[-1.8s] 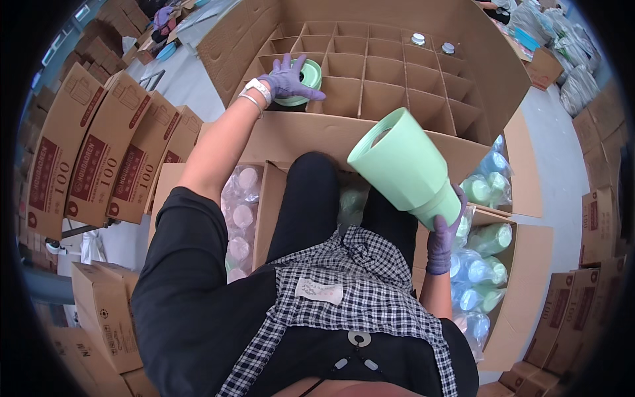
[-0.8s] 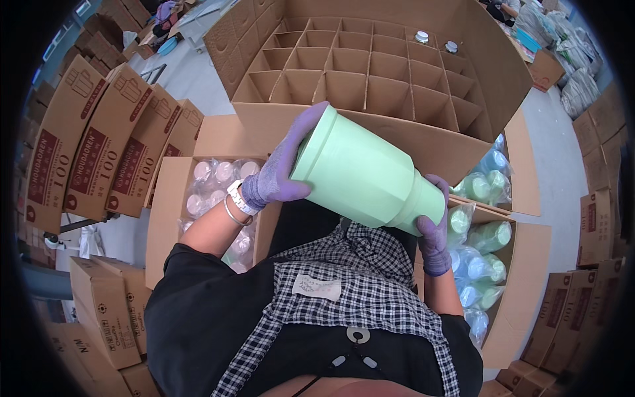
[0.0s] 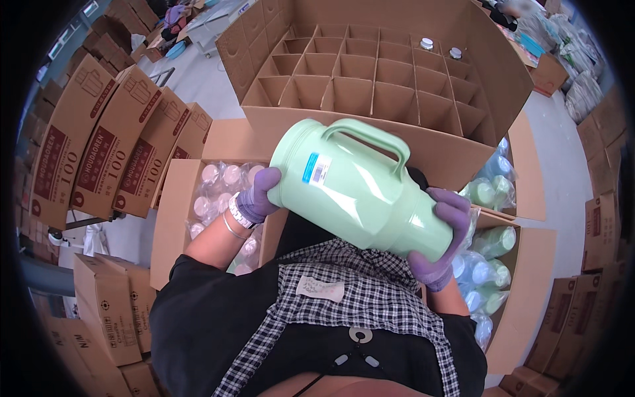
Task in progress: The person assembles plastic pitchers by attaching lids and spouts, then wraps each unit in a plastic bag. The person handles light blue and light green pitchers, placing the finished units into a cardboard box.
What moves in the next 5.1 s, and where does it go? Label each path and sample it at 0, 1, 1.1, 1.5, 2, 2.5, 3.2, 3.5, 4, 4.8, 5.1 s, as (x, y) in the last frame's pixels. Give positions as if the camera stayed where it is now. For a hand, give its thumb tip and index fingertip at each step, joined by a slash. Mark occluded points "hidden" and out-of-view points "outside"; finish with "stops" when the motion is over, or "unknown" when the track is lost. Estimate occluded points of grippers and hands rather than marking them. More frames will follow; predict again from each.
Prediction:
green plastic pitcher: (357, 194) (366, 174) (365, 172) (358, 162) (363, 159) (359, 196) (401, 177) (367, 209) (363, 210) (379, 212) (379, 212)
green round pitcher base: (288, 159) (296, 149) (301, 148) (309, 140) (345, 105) (364, 159) (402, 229) (365, 260) (358, 258) (373, 251) (373, 251)
clear plastic bag: (493, 242) (493, 242) (493, 242) (493, 242) (493, 242) (493, 242) (493, 242) (493, 242) (497, 243) (477, 63) (407, 53)
left hand: (268, 174)/(304, 159) (293, 163)/(311, 109) (304, 173)/(313, 109) (297, 113)/(328, 107) (313, 122)/(329, 117) (340, 165)/(332, 156) (331, 194)/(334, 131) (353, 220)/(334, 169) (354, 212)/(332, 168) (481, 141)/(473, 102) (362, 60)/(380, 53)
right hand: (401, 256)/(439, 205) (436, 220)/(451, 165) (436, 209)/(440, 169) (430, 181)/(407, 168) (417, 197)/(378, 186) (375, 237)/(382, 217) (426, 198)/(404, 192) (379, 243)/(384, 238) (498, 241)/(501, 244) outside (426, 98)/(435, 76)

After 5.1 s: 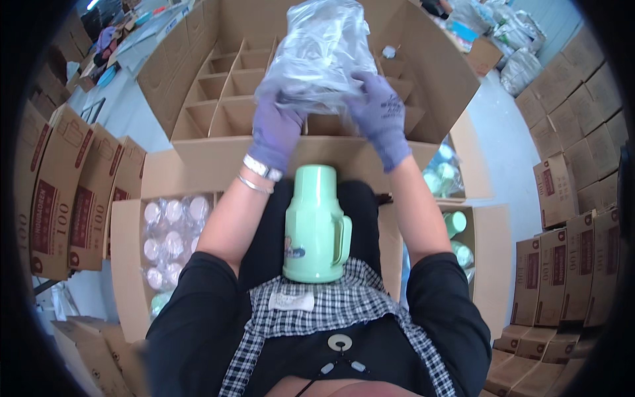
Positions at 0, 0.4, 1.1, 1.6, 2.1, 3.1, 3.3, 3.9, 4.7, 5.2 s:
green plastic pitcher: (316, 226) (316, 226) (306, 223) (447, 225) (429, 220) hidden hidden hidden hidden hidden
green round pitcher base: (314, 277) (314, 277) (322, 274) (431, 199) hidden hidden hidden hidden hidden hidden
clear plastic bag: (319, 58) (304, 128) (298, 214) (435, 224) (429, 221) hidden hidden hidden hidden hidden
green plastic pitcher: (451, 224) (451, 224) (451, 224) (451, 224) (451, 224) (448, 235) (358, 198) (198, 181) (363, 178) (414, 219)
green cup-shaped lid: (457, 221) (457, 221) (457, 221) (457, 221) (457, 221) (498, 274) (409, 229) (335, 83) (342, 83) (342, 83)
green round pitcher base: hidden hidden hidden hidden hidden (407, 200) (315, 175) (146, 196) (246, 109) (267, 106)
left hand: (271, 76)/(290, 64) (281, 188)/(279, 188) (277, 287)/(278, 283) (342, 238)/(355, 212) (303, 238)/(313, 215) (355, 235)/(358, 185) (316, 204)/(316, 172) (145, 212)/(161, 185) (253, 135)/(239, 122) (343, 38)/(331, 22)
right hand: (344, 103)/(352, 79) (352, 190)/(355, 185) (338, 224)/(345, 222) (432, 253)/(431, 248) (406, 239)/(405, 239) (480, 286)/(517, 253) (431, 232)/(410, 210) (321, 89)/(334, 54) (377, 235)/(422, 200) (426, 228)/(413, 208)

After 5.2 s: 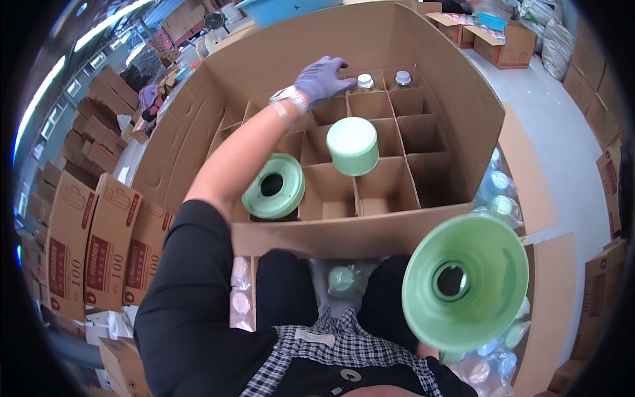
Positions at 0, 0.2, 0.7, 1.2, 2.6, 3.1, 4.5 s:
green plastic pitcher: (463, 282) (435, 306) (411, 237) (337, 316) (282, 327) (282, 319) (335, 279)
green round pitcher base: (272, 186) (272, 186) (272, 186) (272, 186) (272, 186) (272, 186) (238, 293)
silver glass flask liner: (365, 83) (365, 85) (268, 62) (261, 344) (294, 343) (297, 336) hidden
left hand: (354, 83)/(339, 66) (374, 90)/(361, 76) (250, 67)/(242, 22) (275, 344)/(263, 293) (283, 323)/(291, 285) (278, 317)/(284, 284) (234, 318)/(261, 228)
right hand: (474, 295)/(463, 269) (460, 290)/(446, 268) (457, 278)/(451, 252) (363, 306)/(361, 275) (268, 382)/(266, 365) (262, 377)/(261, 348) (412, 333)/(431, 271)

